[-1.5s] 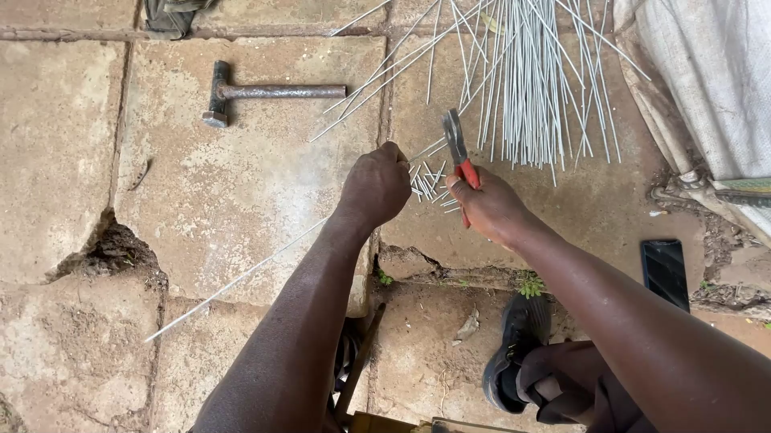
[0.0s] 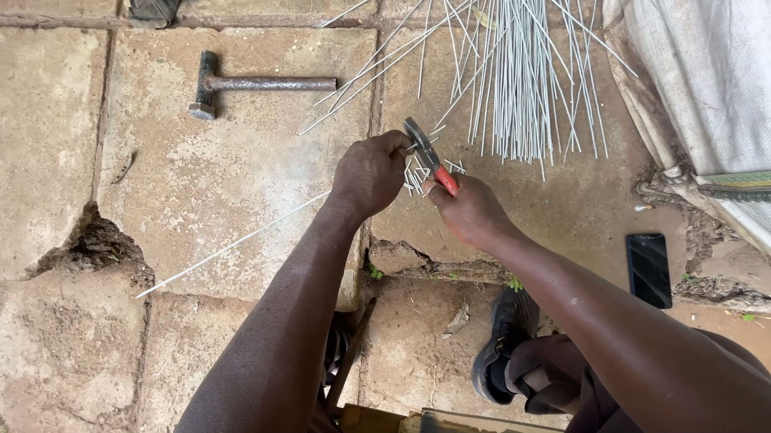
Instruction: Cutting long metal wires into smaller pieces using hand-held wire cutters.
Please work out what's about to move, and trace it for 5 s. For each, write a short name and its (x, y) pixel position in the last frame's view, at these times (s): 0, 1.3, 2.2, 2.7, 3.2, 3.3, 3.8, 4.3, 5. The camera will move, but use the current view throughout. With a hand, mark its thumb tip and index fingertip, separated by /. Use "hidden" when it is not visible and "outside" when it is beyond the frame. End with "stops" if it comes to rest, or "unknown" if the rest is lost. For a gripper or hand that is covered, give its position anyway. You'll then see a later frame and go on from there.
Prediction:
red-handled wire cutters: (435, 165) (443, 184) (446, 180) (446, 175) (430, 175) (430, 175) (434, 169) (434, 163) (438, 179)
thin metal wire: (290, 213) (296, 238) (290, 231) (290, 215) (307, 217) (308, 214) (317, 210) stops
left hand: (400, 153)/(412, 152) (392, 181)/(394, 182) (409, 168)/(418, 166) (393, 158)/(409, 157) (398, 157)/(409, 156) (399, 155)/(410, 157) (404, 156)/(414, 160) (396, 155)/(401, 162) (390, 167)/(401, 170)
right hand: (427, 190)/(435, 201) (437, 192)/(438, 203) (448, 202)/(463, 191) (437, 204)/(451, 203) (434, 195)/(432, 200) (435, 194)/(435, 199) (432, 186)/(438, 205) (433, 191)/(445, 202) (439, 187)/(438, 191)

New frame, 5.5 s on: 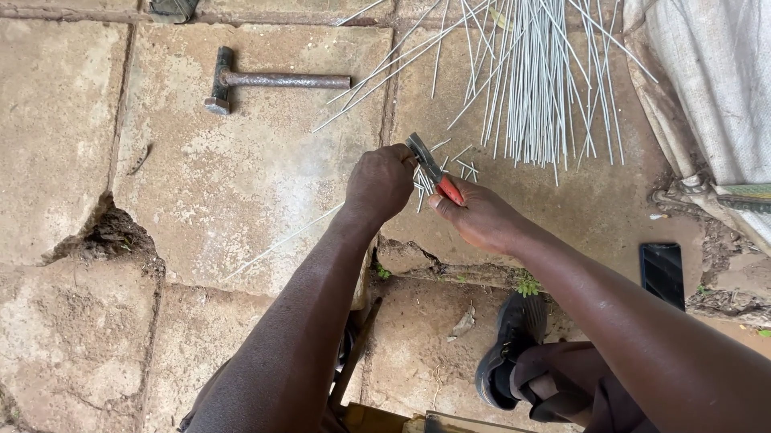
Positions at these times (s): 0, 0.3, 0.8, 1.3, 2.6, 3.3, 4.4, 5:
red-handled wire cutters: (437, 177) (437, 178) (440, 180) (436, 183) (435, 180) (438, 176) (443, 182) (459, 188)
left hand: (411, 161)/(418, 163) (409, 163)/(418, 168) (412, 165)/(421, 171) (408, 162)/(405, 169) (406, 164)/(411, 167) (410, 160)/(409, 166) (405, 165)/(410, 170) (395, 174)/(405, 175)
right hand: (435, 194)/(435, 187) (433, 201)/(436, 204) (438, 195)/(442, 217) (427, 214)/(438, 224) (433, 201)/(434, 203) (434, 201)/(435, 193) (442, 206)/(455, 217) (459, 207)/(458, 211)

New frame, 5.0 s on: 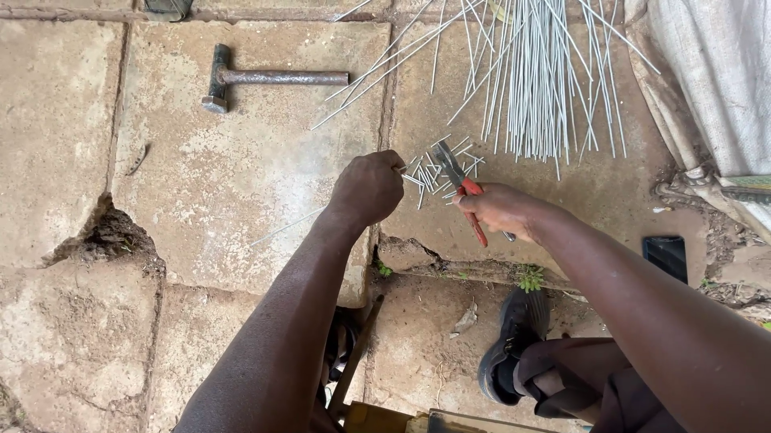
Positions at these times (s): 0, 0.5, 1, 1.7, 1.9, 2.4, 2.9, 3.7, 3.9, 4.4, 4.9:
red-handled wire cutters: (461, 184) (457, 180) (469, 166) (444, 171) (444, 170) (447, 171) (443, 168) (456, 173) (449, 174) (471, 182) (501, 188)
thin metal wire: (325, 208) (358, 200) (421, 158) (336, 205) (334, 205) (343, 206) (328, 199) (401, 171) (385, 173) (378, 179) (448, 145)
left hand: (397, 170)/(407, 172) (422, 173)/(432, 167) (411, 165)/(418, 167) (415, 156)/(420, 157) (415, 156)/(422, 157) (419, 158)/(428, 160) (408, 154)/(417, 154) (388, 179)/(398, 175) (386, 176)/(397, 172) (438, 154)/(450, 153) (433, 157)/(441, 157)
right hand: (462, 203)/(461, 207) (451, 206)/(468, 208) (465, 193)/(469, 202) (441, 191)/(445, 198) (437, 194)/(442, 201) (441, 189)/(445, 196) (436, 186)/(435, 203) (446, 180)/(448, 186) (440, 184)/(445, 192) (472, 211)/(490, 199) (501, 213)/(508, 213)

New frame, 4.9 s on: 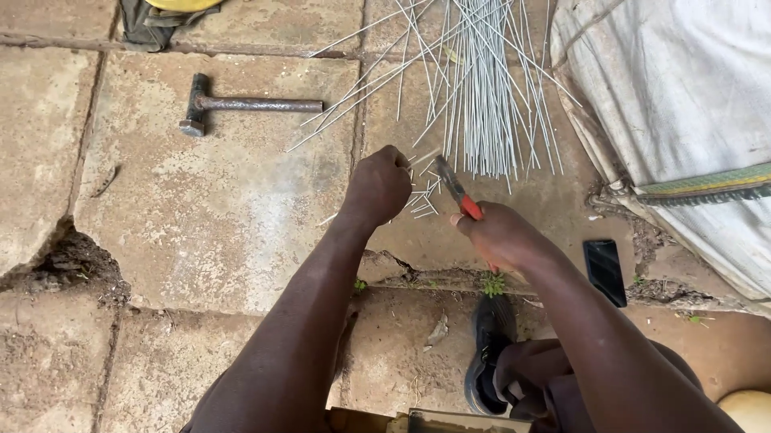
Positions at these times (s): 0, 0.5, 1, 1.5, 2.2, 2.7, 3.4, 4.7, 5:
red-handled wire cutters: (461, 198) (431, 193) (422, 188) (429, 185) (434, 190) (429, 188) (432, 189) (415, 193) (416, 189)
thin metal wire: (413, 162) (332, 212) (328, 217) (324, 211) (385, 186) (403, 161) (392, 166) (377, 197) (385, 182)
left hand: (401, 172)/(407, 173) (399, 178)/(409, 179) (393, 174)/(402, 177) (394, 172)/(403, 174) (374, 192)/(389, 187) (394, 183)/(400, 175) (378, 177)/(389, 172) (387, 185)/(390, 184) (383, 181)/(387, 179)
right hand: (462, 219)/(469, 221) (435, 212)/(435, 215) (421, 209)/(424, 210) (423, 207)/(429, 219) (431, 199)/(431, 212) (425, 215)/(431, 200) (435, 208)/(437, 212) (417, 213)/(415, 208) (411, 208)/(417, 218)

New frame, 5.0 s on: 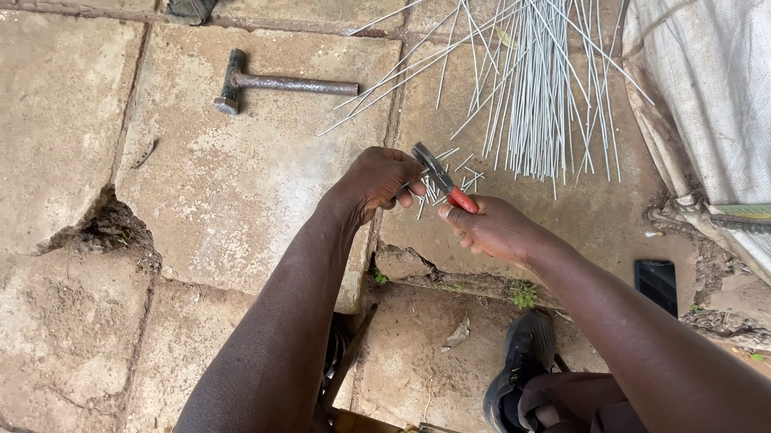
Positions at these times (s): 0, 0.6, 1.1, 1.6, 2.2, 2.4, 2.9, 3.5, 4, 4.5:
red-handled wire cutters: (449, 188) (450, 188) (460, 173) (458, 189) (445, 192) (443, 191) (451, 186) (447, 175) (452, 181) (472, 204)
thin metal wire: (417, 177) (427, 167) (421, 159) (426, 167) (425, 172) (423, 172) (443, 156) (434, 145) (440, 151) (432, 175)
left hand: (414, 176)/(420, 173) (409, 177)/(420, 176) (409, 171)/(424, 160) (413, 177)/(413, 162) (417, 170)/(413, 159) (416, 172)/(411, 161) (417, 169)/(423, 171) (423, 153)/(420, 156) (419, 164)/(423, 169) (419, 190)/(427, 182)
right hand: (442, 208)/(448, 217) (442, 215)/(455, 218) (454, 197)/(453, 211) (454, 208)/(451, 212) (448, 212)/(445, 210) (440, 211)/(443, 211) (448, 214)/(454, 215) (438, 204)/(442, 212) (451, 211)/(459, 214) (479, 221)/(479, 218)

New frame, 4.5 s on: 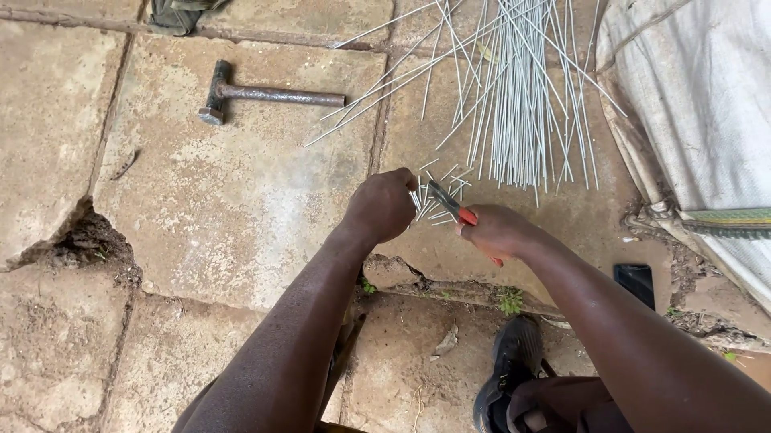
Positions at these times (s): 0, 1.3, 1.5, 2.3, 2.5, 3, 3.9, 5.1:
red-handled wire cutters: (459, 213) (468, 192) (460, 185) (505, 159) (506, 161) (538, 140) (546, 138) (531, 149)
thin metal wire: hidden hidden hidden hidden hidden hidden (515, 77) (507, 32)
left hand: (407, 199)/(415, 191) (404, 201)/(412, 182) (402, 180)/(399, 167) (417, 153)/(412, 157) (414, 169)/(408, 171) (465, 186)/(459, 176) (472, 154)/(471, 142) (409, 127)/(384, 136)
right hand: (466, 229)/(465, 226) (454, 216)/(453, 200) (458, 209)/(450, 190) (497, 181)/(487, 169) (494, 185)/(484, 174) (521, 161)/(516, 151) (531, 155)/(523, 149) (520, 163)/(519, 148)

